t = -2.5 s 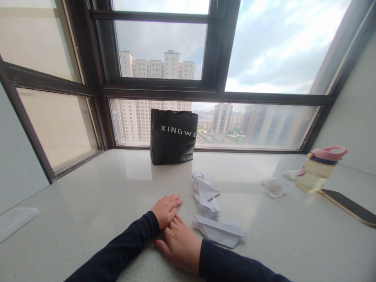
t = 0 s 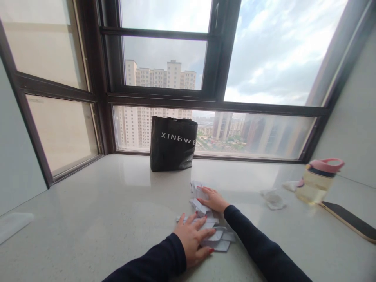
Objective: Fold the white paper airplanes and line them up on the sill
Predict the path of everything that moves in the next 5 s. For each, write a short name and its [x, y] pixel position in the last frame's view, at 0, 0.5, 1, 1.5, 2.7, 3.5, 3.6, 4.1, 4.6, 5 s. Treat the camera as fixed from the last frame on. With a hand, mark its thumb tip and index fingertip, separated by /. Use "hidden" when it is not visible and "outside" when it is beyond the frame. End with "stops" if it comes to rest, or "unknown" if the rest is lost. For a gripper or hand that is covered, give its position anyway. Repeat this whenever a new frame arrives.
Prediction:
pile of folded white paper airplanes: [201, 205] [178, 200] [181, 205] [179, 211] [176, 215] [175, 214] [174, 214] [174, 214] [176, 214] [172, 216]
large white paper airplane: [214, 237] [178, 258] stops
small folded white paper: hidden hidden [162, 183] [162, 183] [162, 183] [162, 183] [164, 182] [163, 179] [167, 195] hidden
left hand: [215, 254]/[217, 232] [165, 196]/[168, 189] [169, 204]/[168, 193] [169, 205]/[176, 195] [170, 211]/[173, 200] [166, 195]/[168, 188] [163, 185]/[165, 178] [160, 182]/[162, 181] [168, 209]/[170, 203] [163, 199]/[168, 196]
right hand: [198, 201]/[198, 189] [186, 199]/[185, 192] [199, 190]/[204, 182] [186, 198]/[184, 186] [183, 208]/[182, 198] stops

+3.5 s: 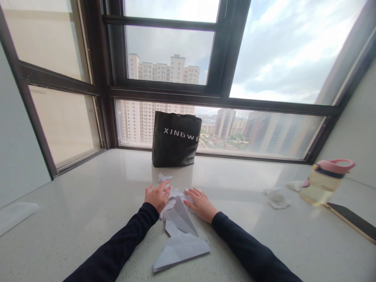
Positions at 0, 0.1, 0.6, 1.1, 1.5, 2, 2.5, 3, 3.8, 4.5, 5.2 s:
pile of folded white paper airplanes: [177, 209] [176, 208] [176, 208] [178, 209] [174, 210] [178, 207] [174, 202] [176, 209] [174, 209] [172, 218] [176, 208]
large white paper airplane: [180, 251] [180, 251] [180, 251] [180, 251] [180, 251] [180, 251] [180, 237] [197, 204] [192, 176] hidden hidden
small folded white paper: [164, 178] [166, 177] [165, 174] [169, 190] hidden hidden hidden hidden hidden hidden hidden
left hand: [168, 190]/[171, 183] [165, 180]/[167, 173] [162, 177]/[164, 176] [170, 203]/[172, 198] [165, 194]/[170, 191] [168, 200]/[175, 190] [168, 196]/[169, 188] [175, 203]/[169, 189] [166, 195]/[166, 186] [172, 201]/[169, 187] [163, 192]/[165, 184]

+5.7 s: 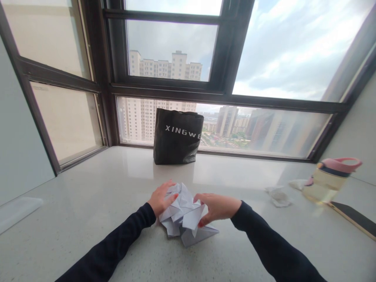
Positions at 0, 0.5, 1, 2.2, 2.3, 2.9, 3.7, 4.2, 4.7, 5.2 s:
pile of folded white paper airplanes: [182, 212] [183, 216] [181, 215] [159, 196] [155, 194] [140, 191] [136, 194] stops
left hand: [175, 197]/[176, 186] [168, 195]/[173, 186] [174, 193]/[178, 186] [183, 214]/[189, 203] [177, 210]/[183, 200] [169, 202]/[172, 195] [171, 199]/[168, 189] [186, 216]/[184, 202] unknown
right hand: [200, 229]/[193, 204] [191, 188]/[196, 198] [198, 226]/[196, 213] [198, 188]/[196, 181] [197, 190]/[195, 183] [192, 197]/[190, 187] [193, 197]/[189, 187] [192, 197]/[188, 190] [192, 199]/[187, 191] unknown

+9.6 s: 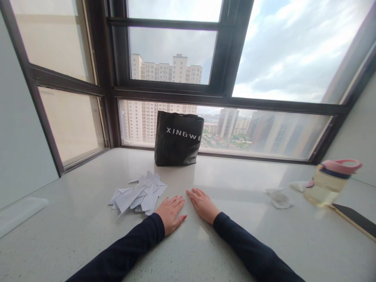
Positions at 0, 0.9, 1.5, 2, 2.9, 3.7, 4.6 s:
pile of folded white paper airplanes: [139, 195] [138, 191] [140, 195] [150, 201] [171, 212] [173, 212] [171, 215]

